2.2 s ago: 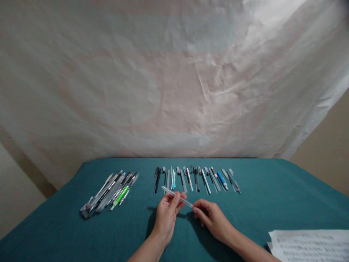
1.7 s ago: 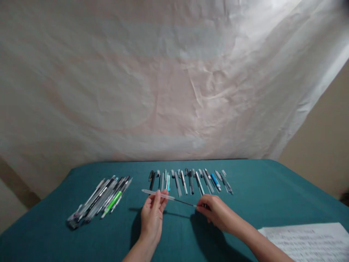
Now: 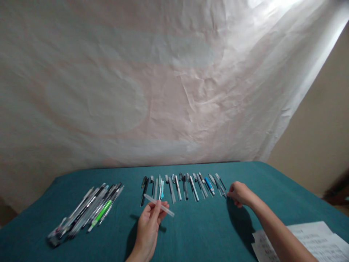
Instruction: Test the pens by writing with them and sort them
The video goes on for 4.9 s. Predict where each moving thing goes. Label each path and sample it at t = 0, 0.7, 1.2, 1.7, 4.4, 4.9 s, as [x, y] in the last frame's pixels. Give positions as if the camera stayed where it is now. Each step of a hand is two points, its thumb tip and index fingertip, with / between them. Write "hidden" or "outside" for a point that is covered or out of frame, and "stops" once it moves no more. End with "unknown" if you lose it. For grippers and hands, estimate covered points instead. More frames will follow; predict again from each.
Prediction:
translucent white pen barrel: [159, 205] [161, 206] [161, 207] [166, 208] [224, 189] [224, 189]
clear gray pen barrel: [111, 206] [111, 206] [111, 206] [111, 206] [110, 200] [123, 212]
left hand: [162, 203]/[161, 203] [162, 204]/[163, 203] [162, 203]/[163, 203] [166, 206]/[168, 204] [113, 207]/[115, 203] [125, 204]/[130, 202]
right hand: [228, 195]/[230, 197] [224, 179]/[220, 176] [221, 180]/[218, 178] [215, 184]/[213, 183] unknown

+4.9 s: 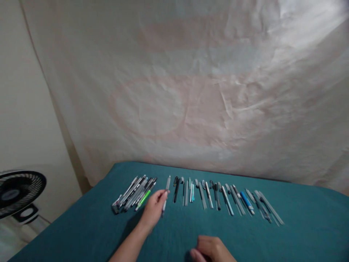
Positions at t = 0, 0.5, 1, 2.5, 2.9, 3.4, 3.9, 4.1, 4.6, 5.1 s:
clear gray pen barrel: [165, 199] [193, 235] [191, 232] [192, 232] [191, 233] [191, 232] [191, 236] [190, 237] [190, 232] [179, 230]
frosted gray pen grip section: [168, 182] [198, 216] [197, 217] [199, 211] [198, 212] [198, 212] [198, 214] [198, 213] [198, 211] [200, 206]
left hand: [167, 193]/[169, 192] [198, 226]/[201, 228] [198, 228]/[197, 234] [196, 223]/[200, 226] [196, 221]/[201, 226] [197, 222]/[201, 225] [196, 223]/[201, 227] [195, 223]/[201, 225] [195, 223]/[197, 230] [186, 224]/[186, 233]
right hand: [191, 252]/outside [200, 204]/[199, 213] [203, 206]/[200, 213] [202, 202]/[198, 208] [203, 204]/[197, 205] [203, 201]/[198, 207] [203, 204]/[198, 210] [204, 203]/[197, 204] [203, 204]/[198, 203] [207, 200]/[202, 198]

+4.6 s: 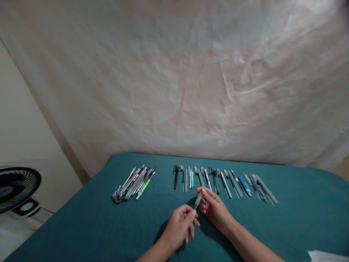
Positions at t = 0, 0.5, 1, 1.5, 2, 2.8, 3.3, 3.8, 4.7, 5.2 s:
clear gray pen barrel: [191, 219] [180, 218] [153, 205] [153, 206] [158, 206] [156, 205] [161, 206] stops
frosted gray pen grip section: [198, 199] [201, 194] [163, 202] [160, 199] [158, 198] [156, 198] [156, 198] [156, 198] [156, 198] [160, 199]
thin black ink refill: hidden [188, 204] [156, 186] [155, 187] [163, 190] [159, 187] [168, 190] [171, 210] [166, 204] [164, 204]
left hand: [196, 209]/[197, 216] [186, 211]/[186, 219] [155, 193]/[159, 195] [155, 193]/[158, 197] [162, 197]/[164, 203] [158, 193]/[162, 199] [164, 197]/[169, 200] [156, 194]/[155, 186] [161, 202]/[161, 187] [162, 208]/[163, 189]
right hand: [203, 191]/[198, 190] [207, 187]/[202, 185] [166, 191]/[169, 193] [161, 188]/[162, 190] [164, 177]/[165, 183] [167, 197]/[169, 204] [170, 182]/[171, 186] [172, 197]/[172, 202] [169, 210]/[165, 212] [170, 207]/[164, 206]

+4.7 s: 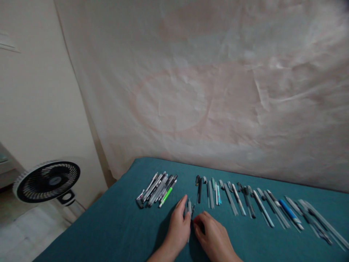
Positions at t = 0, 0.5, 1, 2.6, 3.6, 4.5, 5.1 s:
bright green pen barrel: [166, 196] [166, 196] [170, 190] [224, 239] [224, 233] [222, 239] [223, 240]
left hand: [189, 214]/[187, 197] [190, 220]/[189, 199] [174, 200]/[178, 191] [231, 244]/[229, 248] [222, 229]/[229, 247] [220, 228]/[233, 246] [221, 229]/[234, 247]
right hand: [199, 224]/[194, 226] [200, 221]/[193, 218] [202, 220]/[194, 216] [231, 205]/[230, 217] [234, 206]/[225, 213] stops

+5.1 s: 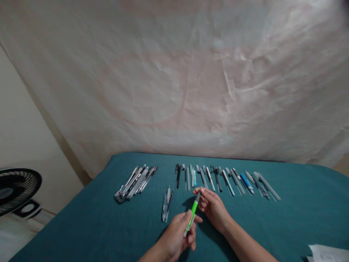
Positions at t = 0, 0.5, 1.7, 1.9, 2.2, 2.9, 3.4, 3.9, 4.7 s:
bright green pen barrel: [191, 217] [192, 217] [192, 217] [191, 218] [190, 218] [190, 230] [189, 231] [189, 232] [181, 226]
dark gray pen grip with silver tip: [197, 197] [198, 197] [199, 201] [199, 200] [198, 199] [196, 205] [195, 206] [199, 200] [182, 200]
left hand: [189, 208]/[200, 220] [190, 209]/[201, 219] [191, 210]/[198, 214] [190, 209]/[197, 213] [189, 209]/[198, 214] [193, 215]/[197, 222] [193, 213]/[194, 223] [191, 213]/[195, 219] [183, 208]/[187, 206]
right hand: [202, 188]/[196, 193] [202, 189]/[197, 192] [201, 190]/[199, 198] [203, 190]/[198, 195] [203, 190]/[197, 190] [198, 194]/[191, 197] [197, 195]/[194, 201] [203, 190]/[197, 189] [179, 195]/[185, 194]

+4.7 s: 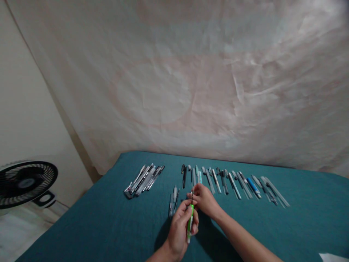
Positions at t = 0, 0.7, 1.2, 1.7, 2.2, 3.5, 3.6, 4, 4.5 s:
bright green pen barrel: [190, 222] [188, 217] [189, 219] [188, 218] [194, 222] [191, 206] [189, 207] stops
dark gray pen grip with silver tip: [191, 198] [180, 198] stops
thin ink refill with pale end: [192, 195] [189, 194] [191, 195] [189, 197] [195, 193] [183, 211] stops
left hand: [192, 205]/[196, 203] [188, 203]/[191, 201] [190, 206]/[195, 205] [188, 205]/[193, 205] [196, 212]/[198, 208] [176, 195]/[181, 190] [175, 196]/[182, 191] [175, 198]/[181, 193] [175, 200]/[181, 194]
right hand: [187, 194]/[192, 193] [193, 187]/[190, 192] [190, 186]/[192, 190] [190, 189]/[187, 195] [196, 179]/[196, 184] [189, 207]/[192, 214] [188, 208]/[190, 213] [187, 208]/[188, 204] [188, 207]/[187, 206]

